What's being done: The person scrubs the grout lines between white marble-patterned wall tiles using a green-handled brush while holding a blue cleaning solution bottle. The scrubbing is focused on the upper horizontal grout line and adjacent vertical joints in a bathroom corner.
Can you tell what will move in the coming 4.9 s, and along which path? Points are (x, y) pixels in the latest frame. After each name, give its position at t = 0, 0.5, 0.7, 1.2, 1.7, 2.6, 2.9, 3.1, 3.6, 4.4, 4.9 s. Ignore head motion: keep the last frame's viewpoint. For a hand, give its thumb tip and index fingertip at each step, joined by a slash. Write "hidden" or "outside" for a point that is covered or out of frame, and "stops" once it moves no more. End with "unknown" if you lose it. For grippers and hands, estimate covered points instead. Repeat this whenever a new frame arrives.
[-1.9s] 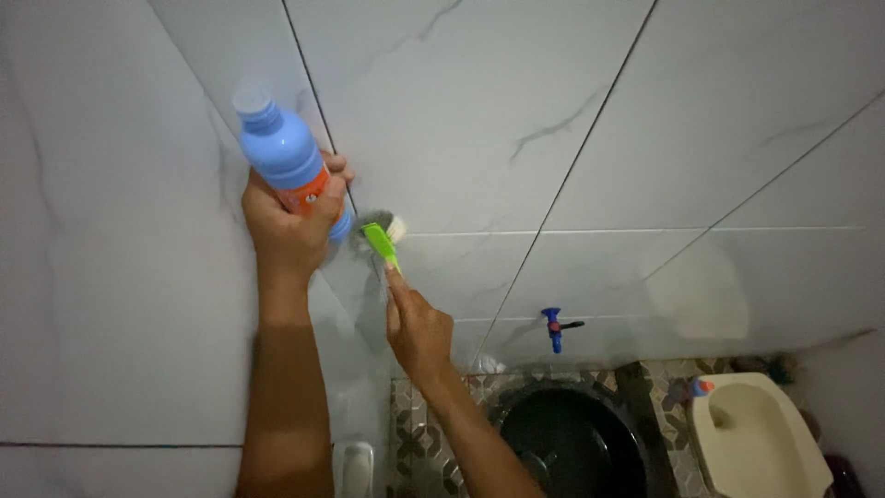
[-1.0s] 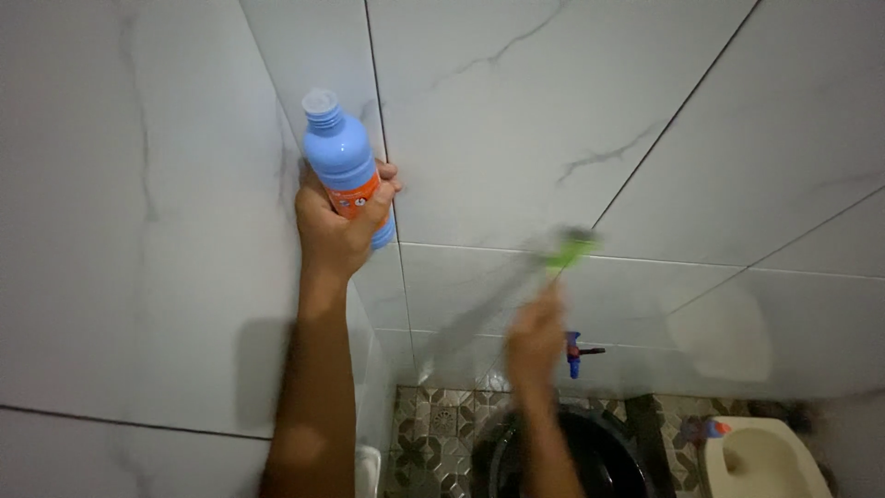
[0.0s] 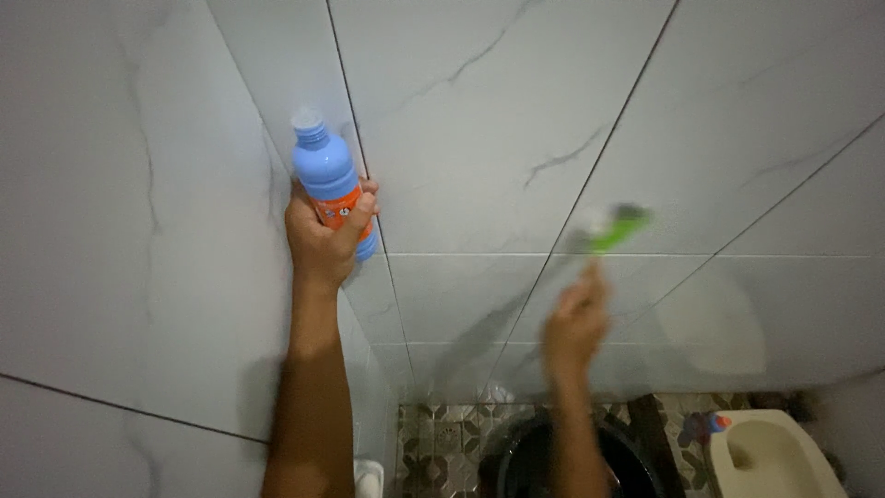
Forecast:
green-handled scrub brush: (606, 242) (591, 237) (611, 237) (540, 260) (533, 294) (553, 256) (602, 163) (543, 283) (603, 151) (571, 205) (600, 155)
right hand: (573, 284)/(584, 260) (565, 285)/(569, 259) (583, 282)/(593, 254) (524, 303)/(531, 276) (526, 332)/(529, 311) (542, 299)/(544, 277) (580, 226)/(584, 192) (535, 324)/(538, 301) (581, 218)/(588, 181) (556, 264)/(562, 233) (583, 220)/(586, 182)

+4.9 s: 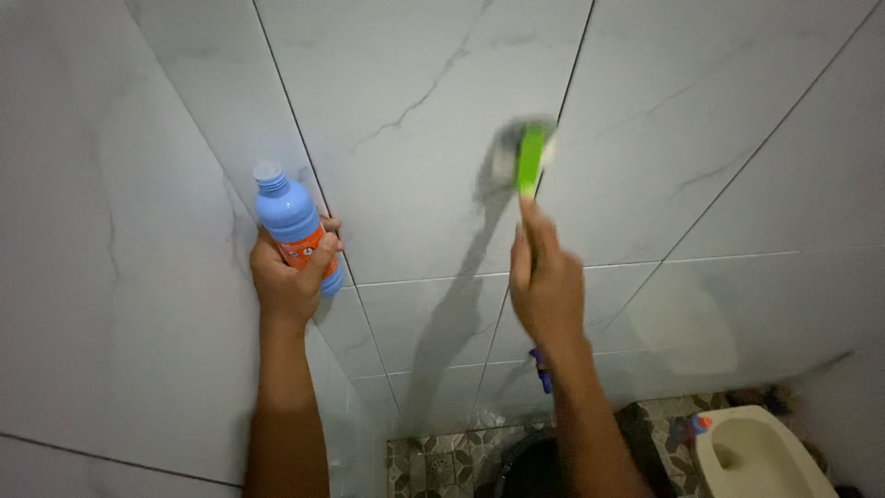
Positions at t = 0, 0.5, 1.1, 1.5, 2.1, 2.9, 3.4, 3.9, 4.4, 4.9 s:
blue cleaning solution bottle with orange label: (296, 228) (293, 231) (296, 233) (296, 229) (294, 231) (294, 227) (300, 228) (298, 226) (297, 221) (300, 153)
green-handled scrub brush: (527, 180) (479, 308) (453, 328) (518, 170) (529, 209) (525, 158) (471, 271) (489, 276) (545, 108) (555, 102)
left hand: (333, 235)/(312, 222) (329, 239)/(307, 214) (335, 234)/(311, 224) (334, 234)/(312, 223) (335, 233)/(314, 221) (333, 231)/(315, 221) (334, 234)/(315, 219) (335, 232)/(317, 218) (330, 221)/(308, 213) (342, 156)/(324, 151)
right hand: (520, 239)/(518, 205) (477, 349)/(481, 321) (457, 363)/(458, 336) (509, 235)/(509, 197) (522, 264)/(521, 228) (516, 226)/(517, 186) (469, 311)/(471, 285) (486, 320)/(487, 291) (529, 180)/(531, 138) (540, 173)/(541, 134)

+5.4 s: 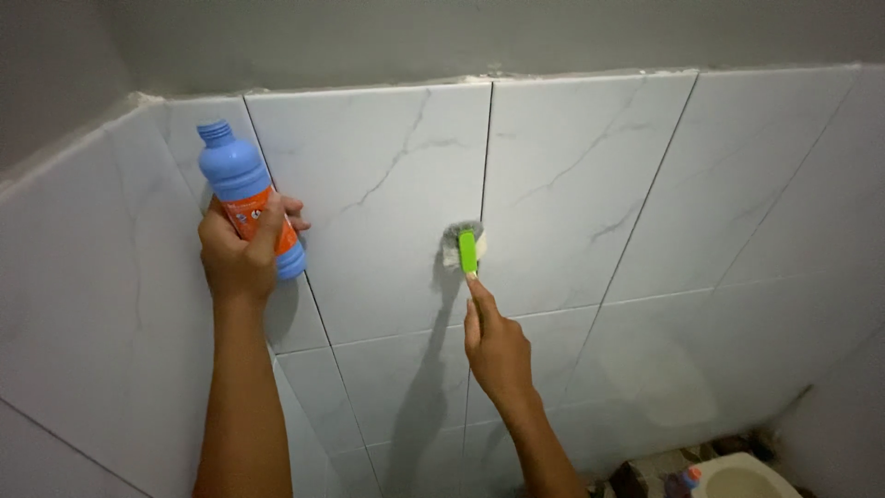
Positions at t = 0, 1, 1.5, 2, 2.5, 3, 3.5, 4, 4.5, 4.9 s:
blue cleaning solution bottle with orange label: (248, 196) (247, 219) (249, 213) (253, 212) (251, 212) (250, 214) (254, 216) (245, 218) (239, 216) (247, 206)
green-handled scrub brush: (469, 263) (486, 132) (468, 256) (476, 208) (491, 107) (489, 267) (429, 212) (514, 97) (454, 151) (313, 144)
left hand: (278, 191)/(282, 202) (276, 221)/(270, 199) (281, 216)/(274, 204) (282, 211)/(278, 204) (279, 212)/(274, 199) (282, 219)/(273, 197) (281, 212)/(278, 204) (272, 212)/(275, 209) (270, 215)/(268, 205) (277, 211)/(262, 207)
right hand: (473, 304)/(469, 278) (484, 197)/(476, 159) (472, 301)/(470, 271) (476, 264)/(475, 236) (489, 177)/(485, 139) (491, 306)/(493, 279) (448, 259)/(445, 241) (504, 168)/(506, 141) (479, 222)/(475, 199) (348, 207)/(332, 165)

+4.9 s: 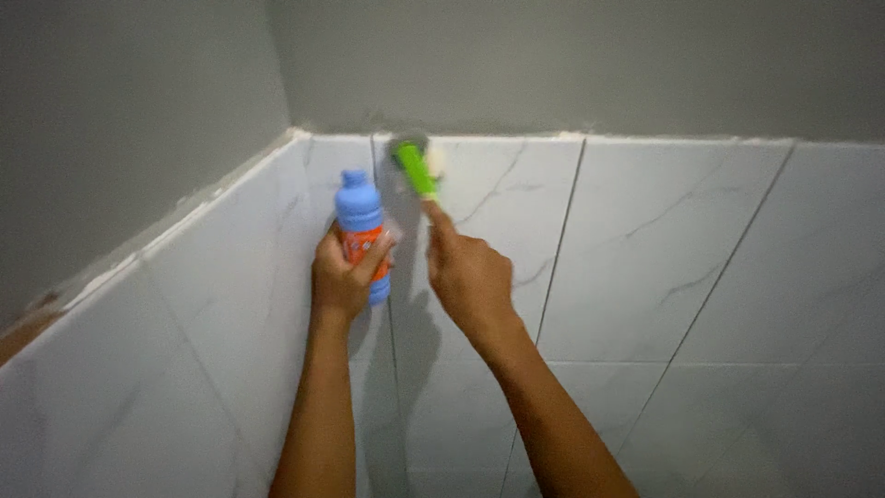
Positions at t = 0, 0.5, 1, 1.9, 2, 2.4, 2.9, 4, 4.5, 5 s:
blue cleaning solution bottle with orange label: (362, 231) (350, 237) (346, 251) (344, 257) (340, 258) (348, 261) (329, 229) (298, 371) hidden hidden
green-handled scrub brush: (423, 185) (467, 173) (573, 183) (394, 253) (387, 193) (393, 286) (382, 174) (387, 294) (377, 222) (383, 203)
left hand: (385, 237)/(372, 232) (375, 248)/(340, 217) (377, 259)/(331, 212) (369, 264)/(351, 235) (370, 262)/(355, 243) (376, 264)/(346, 240) (366, 233)/(317, 190) (344, 350)/(316, 324) unknown
right hand: (444, 241)/(435, 203) (458, 236)/(460, 202) (545, 235)/(553, 199) (395, 302)/(396, 274) (387, 249)/(387, 222) (396, 329)/(393, 300) (381, 237)/(381, 206) (393, 341)/(395, 304) (379, 275)/(379, 248) (387, 258)/(391, 224)

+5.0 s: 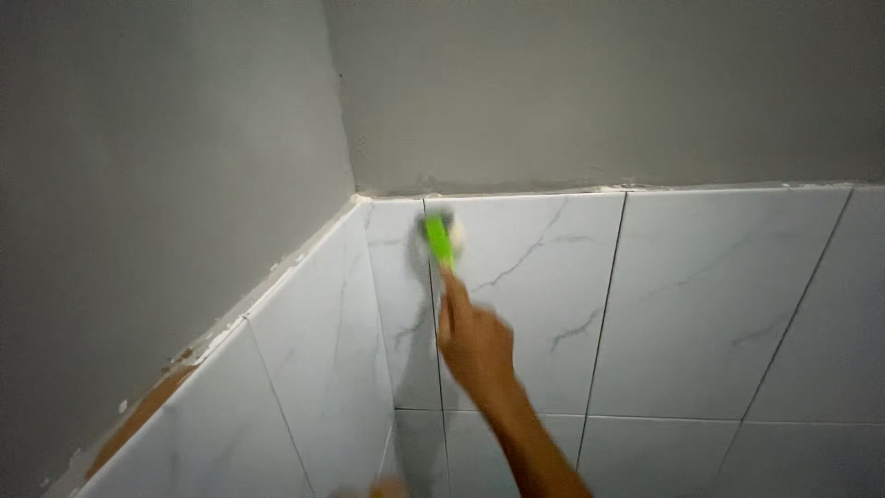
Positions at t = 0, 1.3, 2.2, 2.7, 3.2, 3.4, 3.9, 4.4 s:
blue cleaning solution bottle with orange label: hidden (414, 247) (422, 257) (427, 257) (431, 258) (432, 263) (431, 270) (437, 249)
green-handled scrub brush: (442, 253) (593, 219) (607, 357) (631, 233) (635, 218) (633, 221) (625, 242) (612, 346)
left hand: (431, 452)/(395, 418) (446, 261)/(393, 207) (445, 270)/(404, 215) (455, 272)/(410, 222) (457, 273)/(410, 220) (457, 275)/(411, 221) (459, 283)/(410, 227) (463, 270)/(424, 224)
right hand: (447, 304)/(450, 272) (576, 269)/(580, 242) (607, 399)/(611, 370) (621, 290)/(622, 266) (626, 272)/(624, 246) (620, 273)/(620, 247) (617, 290)/(615, 268) (607, 383)/(607, 363)

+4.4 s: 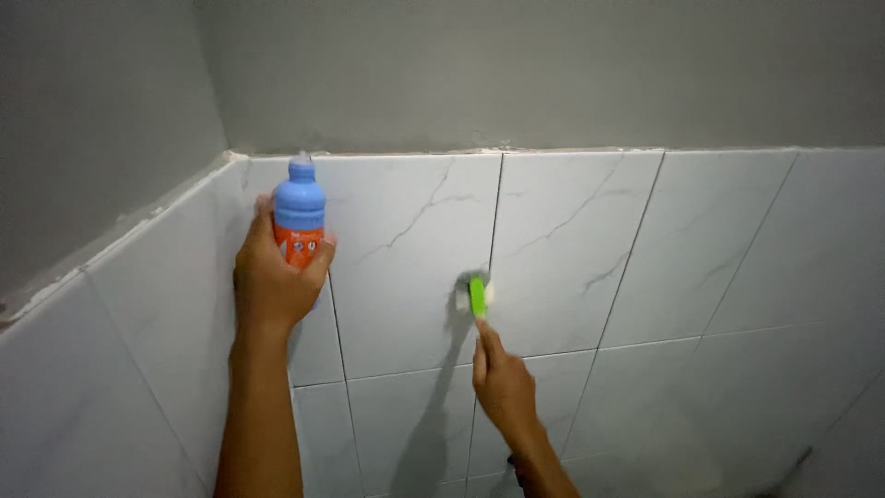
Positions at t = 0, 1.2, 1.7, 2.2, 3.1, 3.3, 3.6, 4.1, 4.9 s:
blue cleaning solution bottle with orange label: (300, 225) (349, 160) (300, 167) (296, 166) (307, 175) (307, 178) (304, 176) (304, 179) (302, 187)
green-handled scrub brush: (478, 308) (444, 299) (457, 175) (469, 234) (474, 187) (466, 271) (466, 273) (464, 306) (456, 321)
left hand: (330, 245)/(283, 199) (371, 187)/(335, 171) (324, 181)/(285, 166) (323, 181)/(281, 160) (332, 180)/(289, 167) (330, 182)/(289, 170) (328, 184)/(288, 168) (326, 182)/(289, 167) (331, 191)/(289, 172)
right hand: (475, 342)/(476, 325) (446, 337)/(447, 311) (454, 225)/(450, 198) (467, 277)/(463, 251) (470, 234)/(466, 211) (464, 309)/(460, 290) (465, 308)/(462, 290) (465, 345)/(466, 317) (460, 356)/(456, 330)

